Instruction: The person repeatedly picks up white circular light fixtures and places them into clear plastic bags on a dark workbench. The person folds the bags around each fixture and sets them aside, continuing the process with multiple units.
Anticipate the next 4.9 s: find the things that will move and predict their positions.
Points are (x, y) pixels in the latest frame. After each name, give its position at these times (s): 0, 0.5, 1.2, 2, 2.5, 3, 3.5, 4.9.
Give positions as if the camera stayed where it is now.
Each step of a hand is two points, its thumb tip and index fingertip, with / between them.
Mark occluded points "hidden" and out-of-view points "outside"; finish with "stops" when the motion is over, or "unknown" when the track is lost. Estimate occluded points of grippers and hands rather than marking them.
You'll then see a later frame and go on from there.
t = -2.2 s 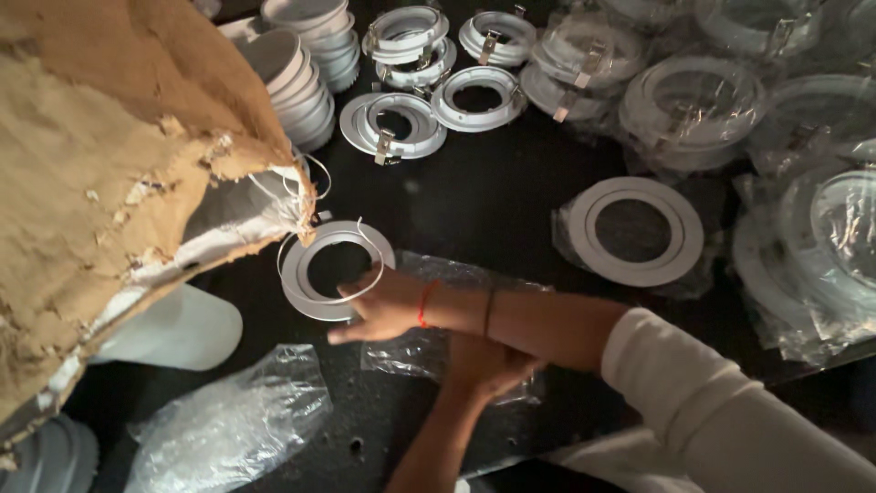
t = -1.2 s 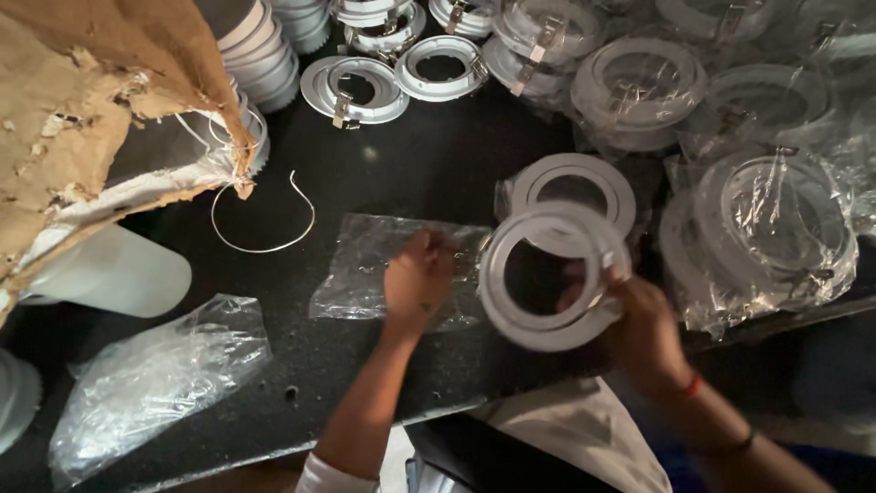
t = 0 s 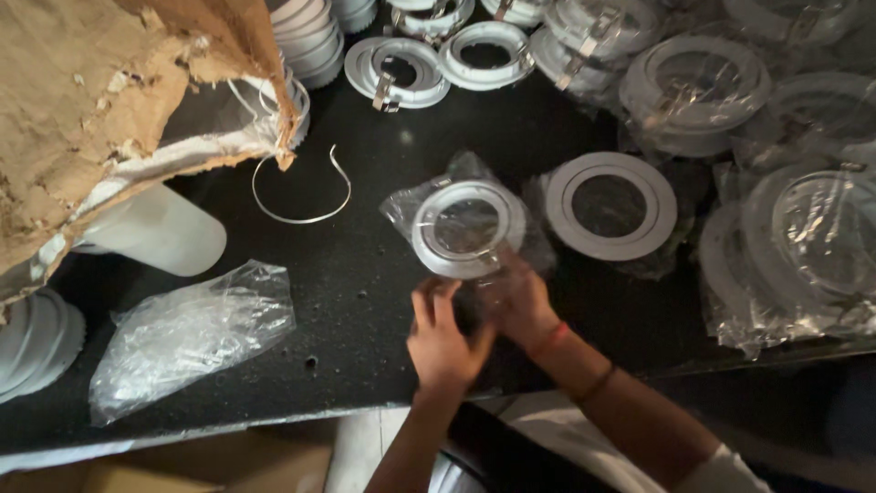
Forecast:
white ring light fixture: (468, 229) (457, 232) (452, 238) (513, 281) (514, 275) (495, 278) (502, 276) (479, 327)
clear plastic bag: (465, 226) (459, 239) (456, 247) (504, 278) (514, 272) (490, 271) (497, 272) (476, 325)
left hand: (490, 318)/(462, 284) (437, 312)/(436, 304) (408, 335)/(401, 293) (496, 284)/(497, 242) (489, 287)/(522, 249) (499, 285)/(499, 249) (486, 299)/(507, 297) (465, 347)/(460, 296)
right hand: (504, 250)/(482, 248) (464, 283)/(472, 238) (553, 301)/(549, 256) (557, 287)/(521, 273) (518, 287)/(521, 244) (519, 265)/(517, 235) (515, 259)/(515, 231) (491, 381)/(512, 343)

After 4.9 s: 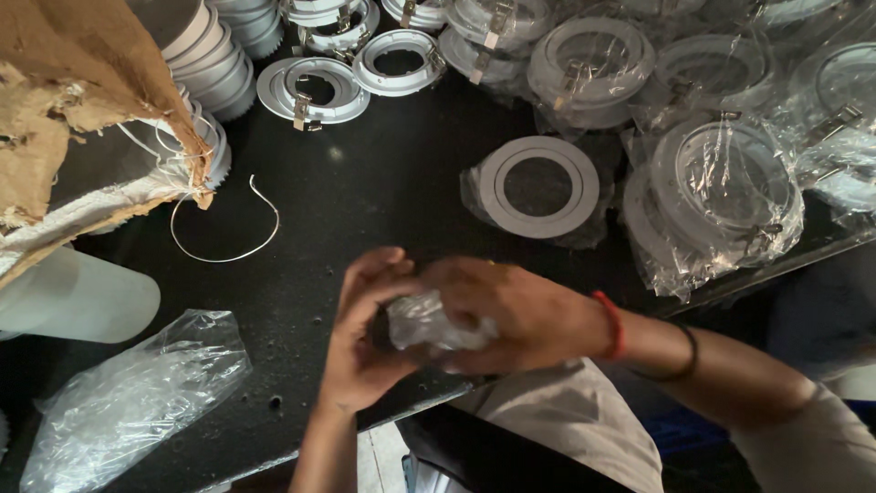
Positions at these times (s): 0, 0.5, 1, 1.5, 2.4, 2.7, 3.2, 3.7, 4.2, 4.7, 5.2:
white ring light fixture: (435, 322) (538, 176) (543, 170) stops
clear plastic bag: (433, 320) (534, 173) (536, 167) (546, 171) stops
clear plastic bag: hidden hidden hidden hidden (415, 238) (405, 264) (408, 265) (407, 279) (417, 262) (389, 243) (409, 249)
pack of clear plastic bags: (134, 404) (134, 404) (134, 404) (168, 383) (160, 380) (150, 382) stops
left hand: (429, 346)/(413, 296) (395, 286)/(387, 273) (402, 289)/(394, 278) (143, 346)/(84, 355) (191, 336)/(133, 328) (438, 309)/(388, 263) (377, 272)/(362, 264) (488, 326)/(481, 340) (474, 327)/(474, 330) (504, 283)/(505, 278) (457, 344)/(453, 330)
right hand: (458, 372)/(470, 330) (531, 244)/(548, 232) (527, 241)/(536, 222) (445, 314)/(437, 297) (465, 228)/(457, 231) (452, 266)/(453, 261) (448, 262)/(460, 239) (414, 304)/(395, 258) (367, 272)/(353, 234) (328, 272)/(342, 191) (332, 254)/(375, 173)

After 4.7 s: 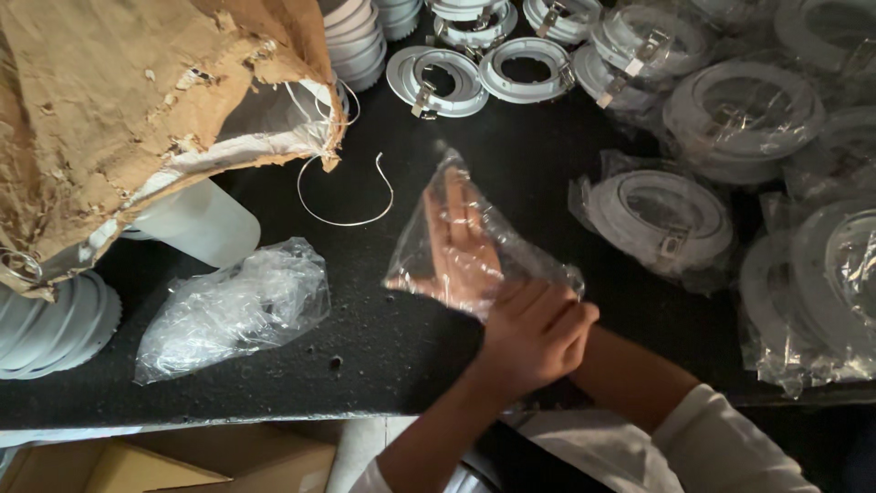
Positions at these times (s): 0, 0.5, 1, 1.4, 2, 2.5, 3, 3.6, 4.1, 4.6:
white ring light fixture: (526, 68) (526, 68) (526, 68) (526, 68) (518, 68) (517, 81) (522, 75) (563, 326) (508, 292) (460, 234)
clear plastic bag: (472, 246) (485, 256) (474, 287) (443, 245) (418, 247) (430, 243) (425, 242) (439, 263) (487, 242) (463, 241)
left hand: (580, 319)/(583, 315) (508, 362)/(508, 348) (464, 268)/(440, 225) (507, 286)/(501, 247) (473, 275)/(469, 246) (478, 271)/(480, 244) (461, 256)/(466, 241) (499, 254)/(500, 244) (523, 333)/(525, 295) (446, 327)/(445, 320)
right hand: (404, 257)/(438, 184) (412, 240)/(471, 173) (473, 299)/(478, 249) (497, 324)/(502, 283) (527, 101)/(526, 73) (532, 143)/(526, 103) (522, 146)/(522, 110) (606, 407)/(573, 368) (521, 358)/(506, 326) (467, 288)/(455, 247)

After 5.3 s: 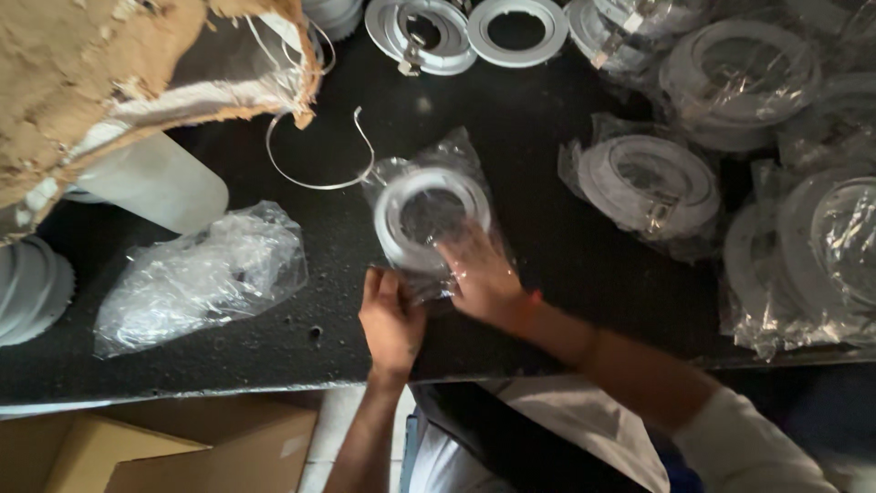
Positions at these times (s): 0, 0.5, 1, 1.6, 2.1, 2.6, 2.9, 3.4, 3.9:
white ring light fixture: (433, 219) (469, 248) (472, 263) (530, 286) (514, 288) (509, 295) (509, 292) (492, 282) (535, 267)
clear plastic bag: (435, 219) (473, 254) (473, 270) (522, 290) (515, 297) (502, 297) (516, 294) (496, 280) (550, 271)
left hand: (406, 292)/(401, 289) (422, 348)/(443, 324) (449, 342)/(447, 279) (532, 313)/(526, 251) (491, 301)/(514, 260) (507, 304)/(491, 282) (518, 324)/(536, 298) (478, 296)/(468, 276) (449, 274)/(442, 237)
right hand: (452, 280)/(439, 235) (499, 382)/(494, 333) (540, 334)/(527, 299) (580, 287)/(558, 272) (551, 327)/(557, 305) (517, 314)/(533, 289) (537, 277)/(524, 250) (499, 307)/(502, 290) (576, 271)/(587, 235)

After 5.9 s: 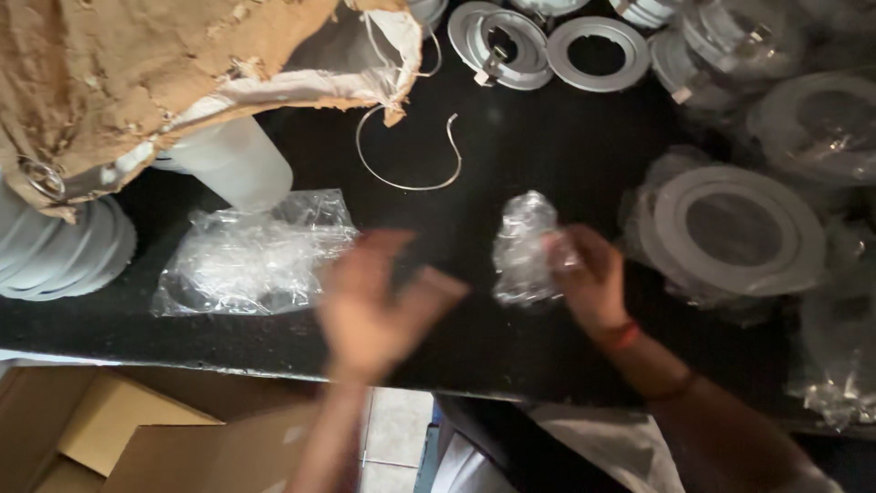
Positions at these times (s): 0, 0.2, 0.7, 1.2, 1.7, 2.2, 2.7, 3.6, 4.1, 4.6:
clear plastic bag: (528, 251) (511, 265) (509, 280) (517, 288) (503, 273) (534, 270) (542, 291) (513, 259) (455, 206) (439, 194)
left hand: (434, 282)/(396, 245) (508, 301)/(496, 281) (499, 305)/(485, 283) (507, 312)/(503, 278) (496, 295)/(482, 254) (482, 278)/(480, 267) (532, 334)/(542, 320) (451, 236)/(440, 201) (534, 287)/(527, 229) (502, 256)/(488, 213)
right hand: (554, 246)/(548, 249) (525, 269)/(526, 273) (547, 272)/(550, 284) (571, 267)/(584, 293) (574, 277)/(574, 292) (544, 337)/(565, 330) (536, 329)/(523, 293) (547, 315)/(557, 261) (557, 313)/(548, 297) (595, 108)/(605, 85)

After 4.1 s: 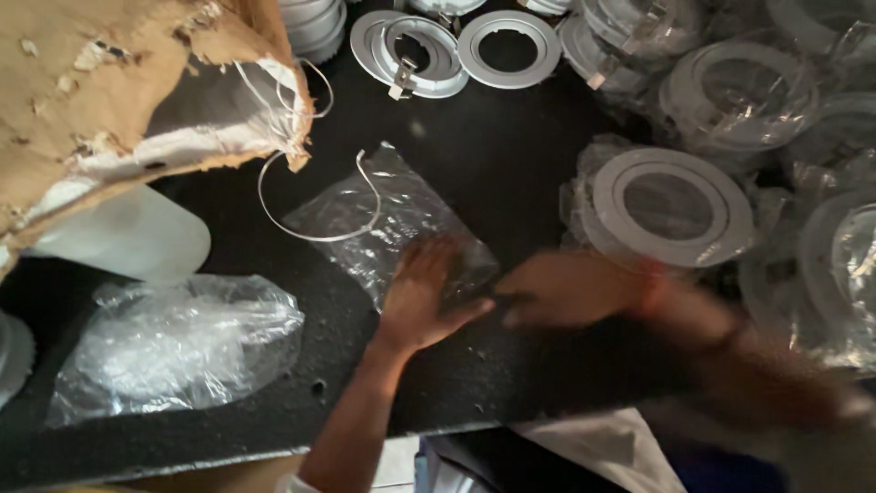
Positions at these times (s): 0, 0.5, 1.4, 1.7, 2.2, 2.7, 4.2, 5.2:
white ring light fixture: (508, 49) (509, 48) (564, 311) (521, 321) (525, 268) (468, 244) (470, 266) (556, 370)
clear plastic bag: (394, 230) (376, 219) (407, 231) (425, 229) (477, 211) (464, 240) (467, 264) (539, 356)
left hand: (490, 298)/(473, 240) (454, 271)/(430, 230) (452, 235)/(452, 222) (474, 263)/(474, 230) (549, 315)/(553, 265) (461, 325)/(429, 295) (494, 310)/(518, 274) (537, 368)/(545, 352)
right hand: (518, 321)/(507, 305) (520, 99)/(526, 74) (631, 287)/(582, 277) (557, 315)/(531, 302) (559, 272)/(508, 258) (499, 248)/(473, 249) (512, 316)/(509, 299) (555, 391)/(576, 337)

